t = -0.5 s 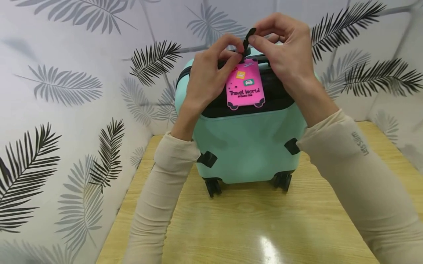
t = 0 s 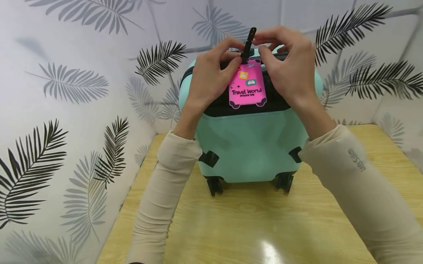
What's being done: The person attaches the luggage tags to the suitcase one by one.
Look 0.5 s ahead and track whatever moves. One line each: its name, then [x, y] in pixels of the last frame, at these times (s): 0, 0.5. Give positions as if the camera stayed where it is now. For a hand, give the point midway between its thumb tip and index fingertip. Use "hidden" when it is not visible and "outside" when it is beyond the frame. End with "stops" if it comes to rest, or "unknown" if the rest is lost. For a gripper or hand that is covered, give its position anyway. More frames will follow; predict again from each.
left hand: [241, 59] [203, 65]
right hand: [256, 48] [302, 58]

